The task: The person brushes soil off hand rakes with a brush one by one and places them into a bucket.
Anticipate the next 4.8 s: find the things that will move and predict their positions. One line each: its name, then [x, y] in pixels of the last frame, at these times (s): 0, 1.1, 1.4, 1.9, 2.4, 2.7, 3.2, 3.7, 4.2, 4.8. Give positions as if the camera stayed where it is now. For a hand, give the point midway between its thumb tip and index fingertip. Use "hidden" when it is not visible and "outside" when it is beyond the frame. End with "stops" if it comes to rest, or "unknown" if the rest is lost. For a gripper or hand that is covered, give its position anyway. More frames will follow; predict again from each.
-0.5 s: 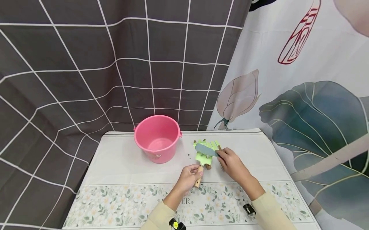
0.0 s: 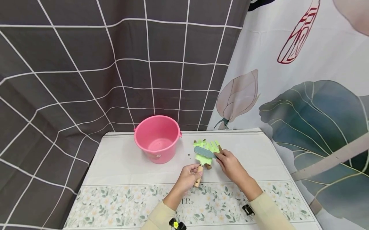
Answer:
gray-blue cleaning brush: [210, 155] [228, 152] [231, 156] [235, 159] [235, 162] [235, 161] [237, 162] stops
green hand fork with wooden handle: [202, 164] [200, 162] [197, 159] [184, 151] [170, 143] [162, 140] [155, 139] [152, 139] [155, 140] [154, 144]
left hand: [204, 170] [202, 169] [199, 165] [186, 158] [171, 149] [161, 146] [153, 143] [153, 140] [152, 140] [155, 135]
right hand: [218, 157] [235, 155] [238, 159] [243, 164] [243, 165] [244, 165] [246, 166] stops

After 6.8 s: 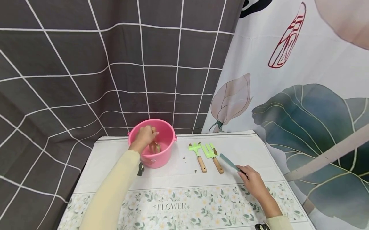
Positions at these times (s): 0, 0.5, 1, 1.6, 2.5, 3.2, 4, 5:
left hand: [158, 135] [158, 134] [162, 133] [165, 147] [182, 171] [190, 166] [200, 165] [206, 169]

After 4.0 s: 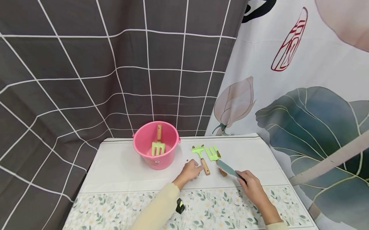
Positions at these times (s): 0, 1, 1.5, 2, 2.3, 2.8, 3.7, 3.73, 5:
gray-blue cleaning brush: [232, 171] [235, 174] [236, 175] [233, 174] [234, 175] [230, 175] [221, 167] [221, 168] [214, 162]
green hand rake with wooden handle: [202, 159] [203, 160] [202, 159] [201, 159] [200, 158] [199, 159] [199, 166] stops
left hand: [203, 167] [209, 171] [206, 170] [206, 169] [204, 167] [203, 169] [203, 175] stops
right hand: [240, 175] [242, 177] [243, 178] [241, 177] [241, 178] [238, 178] [227, 171] [227, 171] [220, 165]

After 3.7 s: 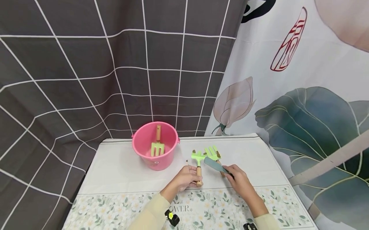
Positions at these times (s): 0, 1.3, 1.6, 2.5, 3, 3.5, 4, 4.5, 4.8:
gray-blue cleaning brush: [220, 168] [214, 163] [214, 162] [216, 158] [214, 163] [214, 161] [215, 157] [215, 161] [213, 162]
right hand: [226, 172] [219, 165] [220, 164] [223, 162] [220, 165] [219, 163] [222, 160] [221, 164] [220, 164]

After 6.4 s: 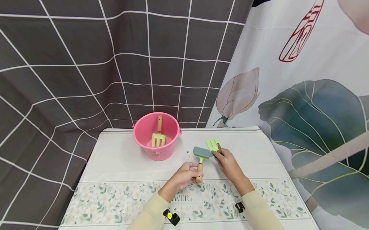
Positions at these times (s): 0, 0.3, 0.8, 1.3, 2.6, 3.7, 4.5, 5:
gray-blue cleaning brush: [210, 154] [211, 153] [213, 149] [209, 156] [211, 154] [217, 147] [218, 151] [214, 151]
right hand: [216, 156] [216, 154] [219, 152] [215, 158] [217, 156] [223, 150] [224, 154] [221, 154]

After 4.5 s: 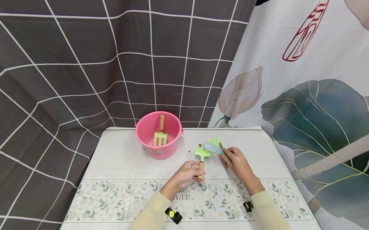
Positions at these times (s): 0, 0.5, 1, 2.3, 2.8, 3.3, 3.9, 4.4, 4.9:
gray-blue cleaning brush: [220, 151] [216, 151] [212, 152] [214, 150] [215, 147] [219, 146] [217, 148] [223, 148] [228, 151]
right hand: [226, 153] [223, 153] [218, 154] [220, 153] [222, 149] [225, 149] [225, 150] [231, 151] [236, 154]

